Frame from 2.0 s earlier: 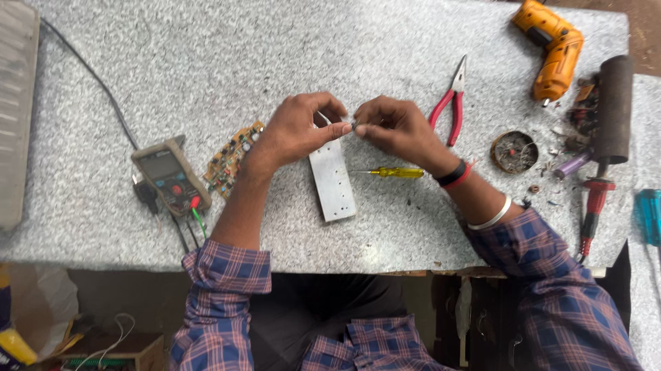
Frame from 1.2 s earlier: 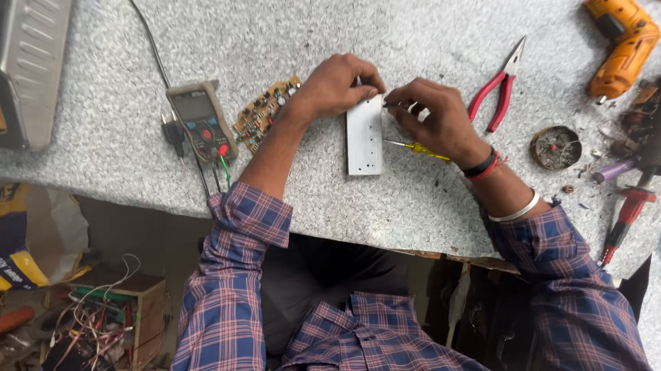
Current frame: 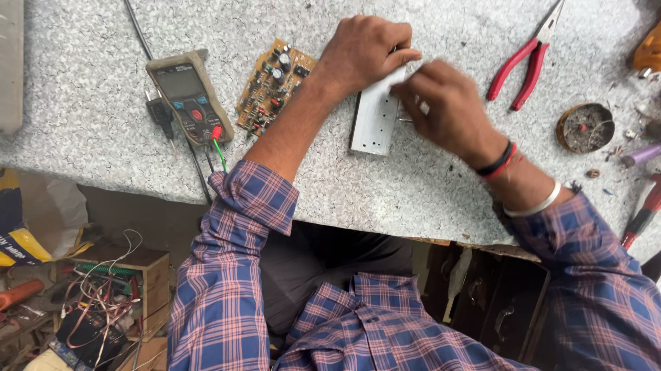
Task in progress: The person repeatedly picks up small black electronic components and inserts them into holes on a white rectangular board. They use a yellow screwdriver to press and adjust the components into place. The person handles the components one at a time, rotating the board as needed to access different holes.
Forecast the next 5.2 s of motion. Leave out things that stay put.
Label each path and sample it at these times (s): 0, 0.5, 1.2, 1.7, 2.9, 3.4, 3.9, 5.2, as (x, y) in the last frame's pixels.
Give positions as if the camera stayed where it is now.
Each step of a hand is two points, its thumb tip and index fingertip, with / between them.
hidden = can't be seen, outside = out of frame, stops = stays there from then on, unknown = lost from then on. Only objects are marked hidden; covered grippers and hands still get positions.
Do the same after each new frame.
small black electronic component: (389, 107) (384, 116) (386, 92) hidden (433, 49) (429, 59) (420, 59) (468, 38)
left hand: (421, 57)/(397, 50) (420, 60)/(398, 55) (414, 55)/(389, 56) (413, 50)/(391, 46) (425, 66)/(429, 31) (425, 67)/(425, 40) (419, 65)/(417, 42) (399, 48)/(409, 32)
right hand: (392, 99)/(397, 95) (391, 119)/(390, 110) (389, 103)/(391, 97) (395, 93)/(392, 86) (445, 40)/(432, 32) (442, 42)/(416, 36) (430, 46)/(412, 41) (479, 37)/(479, 16)

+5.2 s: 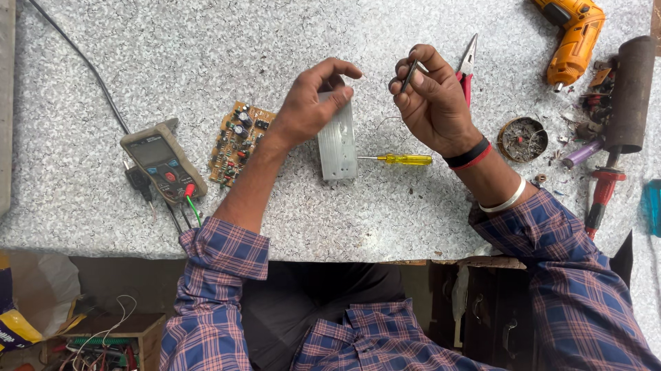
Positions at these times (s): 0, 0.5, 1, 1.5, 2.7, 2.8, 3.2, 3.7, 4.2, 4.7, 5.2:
small black electronic component: (409, 76) (371, 100) (370, 104) (372, 104) (354, 121) (357, 117) (368, 101) (394, 95) (354, 118) (351, 156) (352, 133)
left hand: (353, 91)/(360, 77) (343, 74)/(350, 70) (350, 74)/(357, 73) (349, 73)/(355, 71) (346, 87)/(353, 87) (345, 89)/(352, 87) (338, 81)/(341, 77) (345, 67)/(341, 87) (356, 68)/(354, 97) (360, 76)/(349, 106) (360, 75)/(348, 97)
right hand: (418, 75)/(414, 57) (375, 106)/(379, 98) (373, 113)/(380, 114) (377, 114)/(387, 111) (361, 127)/(362, 123) (363, 124)/(363, 116) (376, 99)/(374, 81) (401, 91)/(398, 78) (364, 127)/(359, 121) (351, 163)/(352, 151) (357, 142)/(353, 137)

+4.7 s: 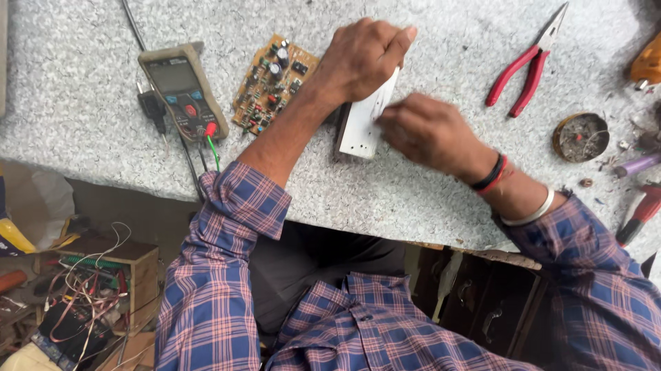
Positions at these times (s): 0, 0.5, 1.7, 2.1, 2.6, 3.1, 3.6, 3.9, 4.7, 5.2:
white rectangular metal board with holes: (368, 110) (375, 107) (373, 116) (373, 116) (362, 113) (358, 115) (341, 114) (348, 113) (364, 110) (364, 113)
small black electronic component: (380, 122) (387, 97) hidden hidden hidden hidden hidden hidden hidden hidden
left hand: (411, 32)/(388, 64) (411, 30)/(389, 54) (419, 76)/(390, 62) (419, 83)/(385, 67) (404, 81)/(377, 67) (396, 83)/(372, 73) (376, 83)/(352, 70) (385, 81)/(360, 69) (404, 77)/(377, 65) (406, 78)/(378, 65)
right hand: (379, 130)/(383, 116) (390, 108)/(387, 101) (389, 108)/(398, 107) (383, 124)/(385, 121) (374, 135)/(375, 131) (366, 123)/(374, 118) (352, 131)/(358, 125) (360, 128)/(361, 118) (371, 126)/(379, 122) (367, 132)/(378, 131)

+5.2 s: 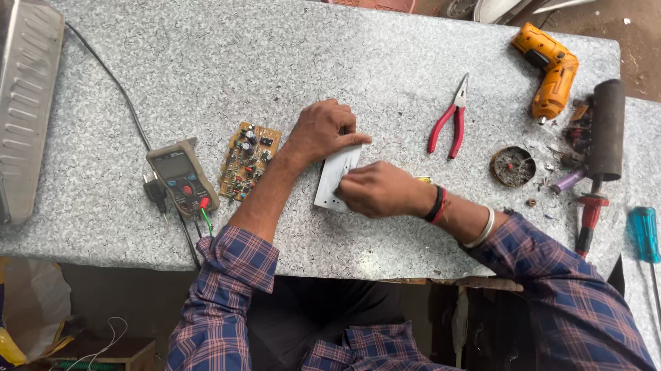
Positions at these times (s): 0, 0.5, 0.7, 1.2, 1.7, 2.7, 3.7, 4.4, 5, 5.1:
small black electronic component: hidden (382, 120) (383, 117) (377, 119) (379, 123) (376, 129) (377, 127) (376, 132) (368, 142) (365, 145)
left hand: (369, 142)/(344, 135) (372, 143)/(346, 136) (372, 127)/(356, 125) (378, 136)/(372, 108) (376, 133)/(366, 124) (374, 129)/(363, 127) (351, 120)/(354, 118) (370, 123)/(349, 124) (366, 124)/(352, 124) (364, 134)/(352, 128)
right hand: (343, 191)/(353, 189) (391, 116)/(379, 106) (392, 116)/(380, 104) (388, 118)/(380, 105) (386, 122)/(380, 110) (385, 127)/(380, 114) (386, 124)/(375, 114) (383, 124)/(371, 116) (373, 146)/(371, 133) (372, 150)/(370, 142)

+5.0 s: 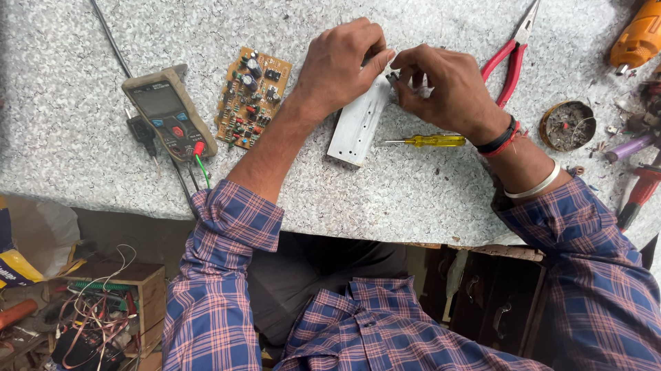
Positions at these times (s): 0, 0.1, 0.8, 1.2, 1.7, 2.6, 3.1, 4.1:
small black electronic component: (393, 79) (389, 84) hidden hidden (361, 132) (365, 130) (367, 128) hidden
left hand: (392, 57)/(376, 56) (388, 70)/(376, 61) (404, 63)/(376, 58) (402, 59)/(375, 56) (401, 54)/(376, 53) (401, 54)/(376, 57) (402, 51)/(378, 53) (387, 55)/(366, 60)
right hand: (398, 85)/(398, 69) (396, 91)/(395, 80) (368, 122)/(371, 116) (370, 128)/(375, 120) (370, 129)/(377, 123) (375, 122)/(380, 116) (376, 124)/(379, 120) (361, 137)/(360, 129)

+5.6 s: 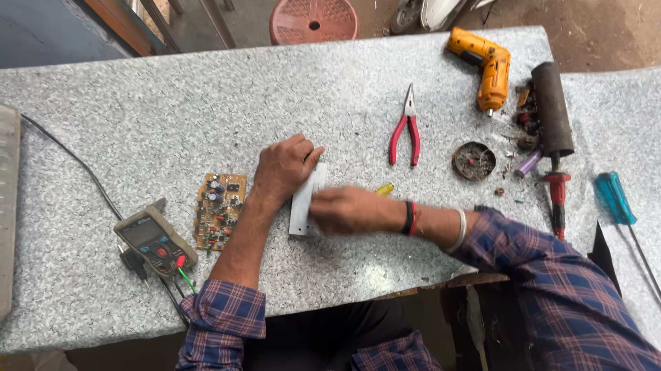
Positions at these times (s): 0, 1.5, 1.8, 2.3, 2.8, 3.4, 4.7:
white rectangular metal board with holes: (307, 198) (310, 197) (313, 199) (321, 197) stops
left hand: (322, 150)/(308, 157) (324, 149)/(310, 156) (328, 150)/(313, 157) (335, 146)/(318, 152) (339, 143)/(323, 147) stops
right hand: (319, 218)/(315, 207) (322, 229)/(315, 223) (329, 220)/(327, 212) (327, 232)/(320, 226) (331, 201)/(328, 194) (334, 223)/(327, 217) (331, 215)/(324, 209)

